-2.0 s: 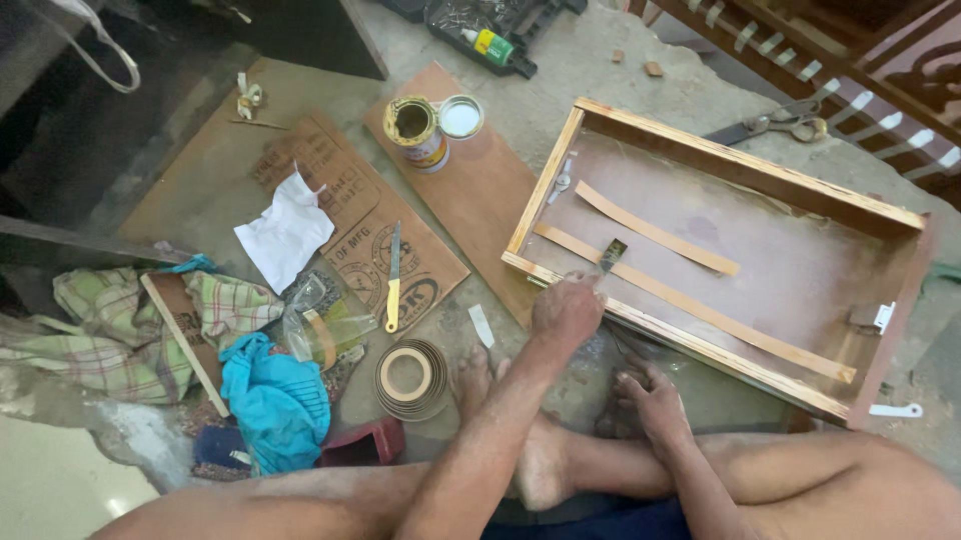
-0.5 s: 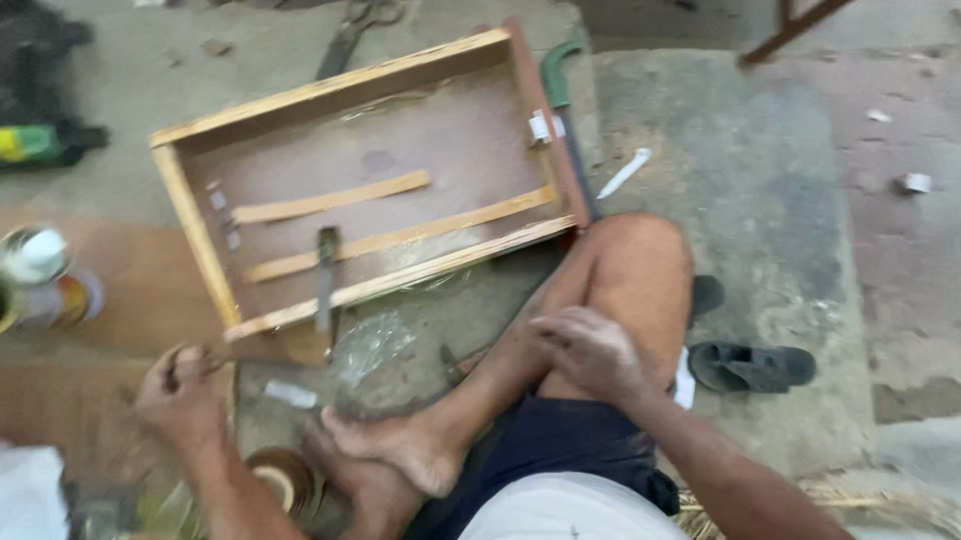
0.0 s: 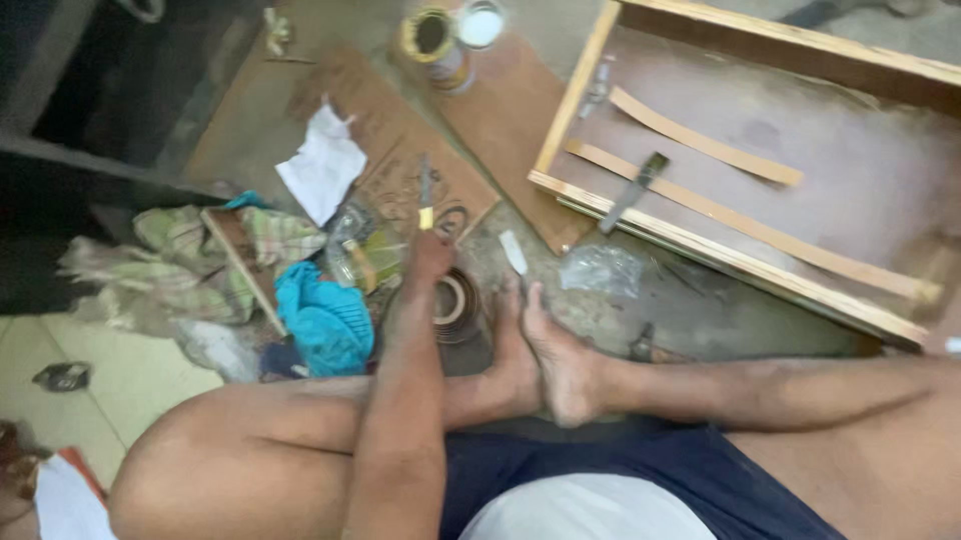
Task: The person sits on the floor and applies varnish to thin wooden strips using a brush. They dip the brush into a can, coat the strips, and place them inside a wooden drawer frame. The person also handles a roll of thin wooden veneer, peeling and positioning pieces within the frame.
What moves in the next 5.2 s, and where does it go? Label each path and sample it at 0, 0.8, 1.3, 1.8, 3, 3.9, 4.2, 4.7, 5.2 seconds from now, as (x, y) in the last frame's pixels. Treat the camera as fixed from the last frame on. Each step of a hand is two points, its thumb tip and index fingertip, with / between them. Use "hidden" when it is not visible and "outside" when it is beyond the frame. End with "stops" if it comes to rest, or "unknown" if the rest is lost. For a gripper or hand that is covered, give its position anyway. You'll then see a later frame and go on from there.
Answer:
roll of veneer edge banding: (451, 303) (407, 283) (503, 266) (493, 314) (397, 303) (461, 301) (466, 290) (485, 265) (481, 261)
long veneer strip: hidden hidden hidden hidden (536, 334) (673, 265) (661, 263) (678, 242) (704, 251)
left hand: (455, 246)/(450, 248) (450, 258)/(435, 253) (504, 229)/(506, 218) (492, 273)/(526, 256) (469, 256)/(471, 251) (557, 257)/(550, 238) (548, 244)/(545, 234) (559, 203)/(554, 188) (565, 186)/(548, 172)
right hand: (873, 355)/(897, 334) (655, 321)/(668, 287) (516, 312)/(554, 237) (638, 315)/(648, 298) (679, 363)/(668, 332) (820, 322)/(818, 288) (820, 321)/(816, 281) (824, 315)/(823, 278) (862, 339)/(869, 301)

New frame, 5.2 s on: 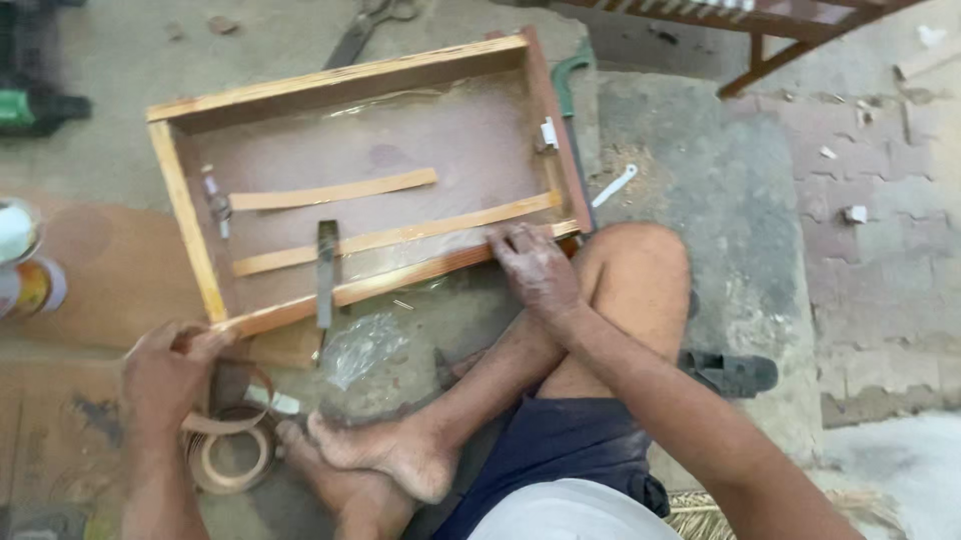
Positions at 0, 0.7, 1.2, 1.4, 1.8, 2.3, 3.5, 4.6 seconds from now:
long veneer strip: (383, 285) (374, 288) (379, 288) (375, 288) (403, 280) (404, 273) (376, 286) (368, 295)
left hand: (227, 333)/(200, 332) (195, 359)/(164, 355) (204, 355)/(173, 353) (196, 353)/(167, 359) (216, 348)/(192, 345) (192, 343)/(187, 333) (187, 347)/(177, 345) (66, 413)/(59, 415)
right hand: (516, 256)/(497, 231) (518, 253)/(514, 239) (521, 251)/(518, 240) (521, 250)/(517, 238) (533, 238)/(520, 228) (522, 234)/(509, 227) (501, 241)/(493, 205) (201, 371)/(190, 370)

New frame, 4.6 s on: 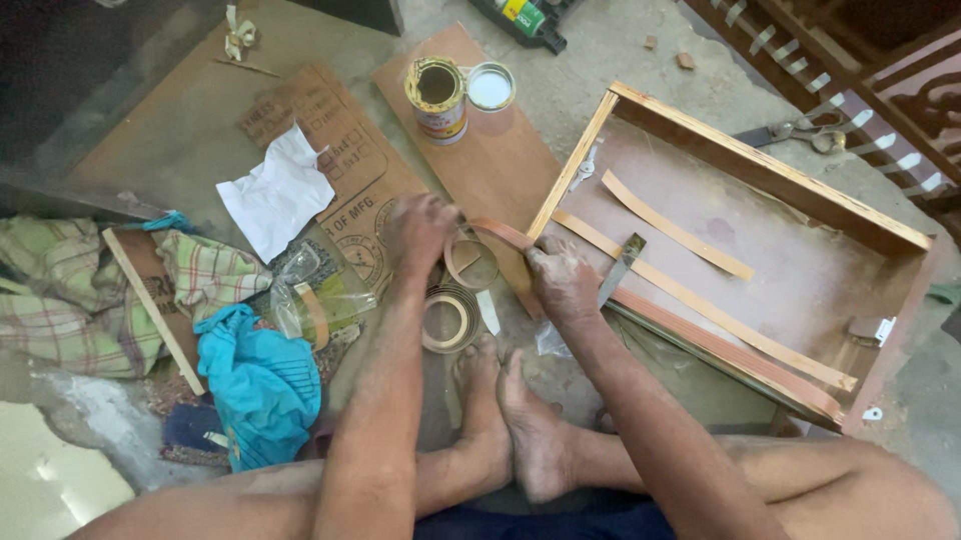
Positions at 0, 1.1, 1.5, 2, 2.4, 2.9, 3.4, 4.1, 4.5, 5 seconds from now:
long veneer strip: (683, 328) (690, 325) (695, 327) (697, 327) (702, 323) (694, 339) (693, 327) (694, 323) (678, 331) (683, 333)
yellow-handled knife: hidden (463, 195) hidden hidden hidden (416, 226) (339, 220) stops
left hand: (451, 208)/(440, 204) (458, 217)/(454, 202) (517, 234)/(514, 239) (510, 244)/(512, 243) (515, 242)/(512, 246) (437, 235)/(431, 227) (540, 225)/(535, 220) (541, 228)/(532, 222) (540, 256)/(550, 235) (596, 368)/(591, 329)
right hand: (532, 261)/(527, 253) (534, 270)/(529, 245) (530, 270)/(529, 252) (535, 271)/(534, 257) (535, 267)/(535, 249) (539, 280)/(534, 252) (536, 280)/(546, 242) (732, 357)/(733, 337) (733, 382)/(728, 351) (712, 351)/(712, 341)

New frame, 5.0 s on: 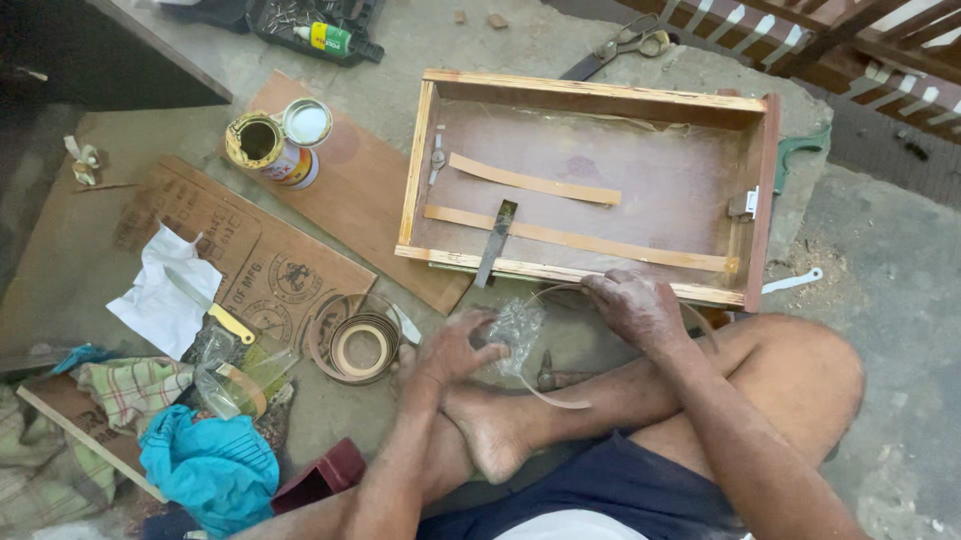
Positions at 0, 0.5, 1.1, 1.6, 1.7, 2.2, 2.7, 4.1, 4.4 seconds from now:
long veneer strip: (562, 287) (551, 324) (545, 344) (514, 342) (504, 327) (347, 292) (622, 533) (489, 270) (392, 373)
left hand: (503, 348)/(491, 314) (561, 348)/(547, 330) (450, 358)/(482, 359) (303, 272)/(400, 312) (289, 247)/(386, 299) (129, 296)/(203, 332) (509, 426)/(471, 412) (338, 269)/(347, 292) (197, 360)/(232, 386)
right hand: (590, 292)/(589, 283) (572, 329)/(574, 318) (634, 372)/(601, 376) (617, 393)/(596, 414) (616, 385)/(601, 407) (660, 360)/(650, 382) (513, 476)/(497, 386) outside (606, 278)/(592, 225)

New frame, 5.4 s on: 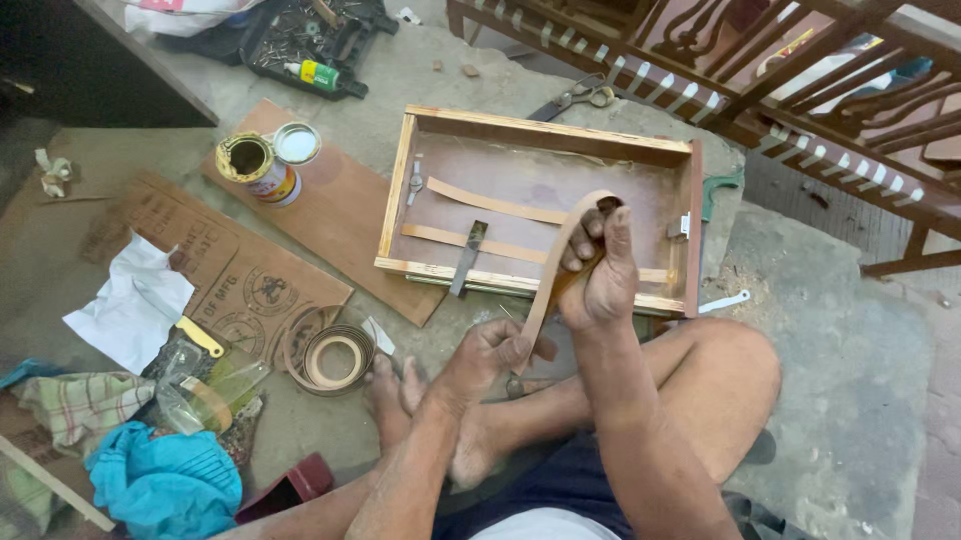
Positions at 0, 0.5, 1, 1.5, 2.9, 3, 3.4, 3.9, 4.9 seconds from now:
long veneer strip: (568, 233) (581, 187) (509, 260) (537, 217) (550, 243) (550, 251) (510, 285) (537, 300) (475, 307)
left hand: (526, 343)/(522, 356) (507, 321)/(504, 332) (457, 344)/(451, 358) (477, 349)/(477, 355) (486, 366)/(485, 371) (486, 369)/(482, 376) (470, 402)/(466, 407) (439, 398)/(437, 396) (448, 322)/(469, 326)
right hand: (629, 215)/(603, 214) (522, 290)/(520, 254) (544, 294)/(525, 272) (578, 302)/(539, 277) (495, 324)/(486, 317) (498, 324)/(487, 318) (532, 280)/(519, 260) (556, 283)/(539, 268) (506, 306)/(494, 305)

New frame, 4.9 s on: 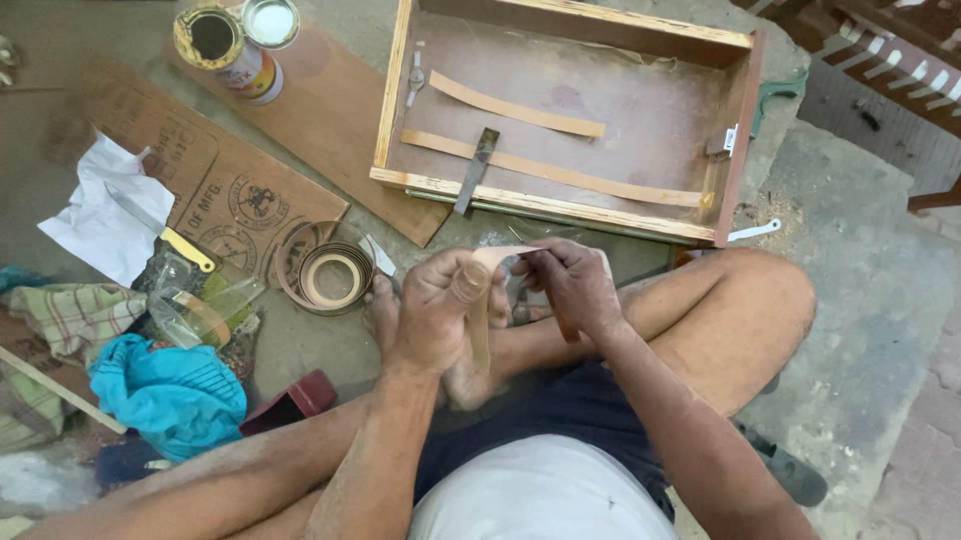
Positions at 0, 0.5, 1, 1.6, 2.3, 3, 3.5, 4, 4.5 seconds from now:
flat metal glue spreader: (475, 171) (475, 171) (475, 171) (475, 171) (477, 165) (375, 80) (213, 55) (190, 50) (206, 70)
long veneer strip: (503, 253) (407, 142) (611, 178) (572, 246) (557, 221) (573, 218) (581, 210) stops
left hand: (475, 275)/(498, 277) (375, 483)/(396, 446) (506, 428)/(517, 397) (441, 250)/(443, 243) (475, 194)/(450, 178) (354, 130)/(347, 118) (180, 55)/(185, 53) (153, 51)/(154, 38) (192, 105)/(173, 91)
right hand: (536, 251)/(522, 249) (548, 269)/(535, 271) (674, 455)/(722, 382) (580, 260)/(560, 236) (542, 234)/(540, 210) (540, 222)/(541, 201) stops

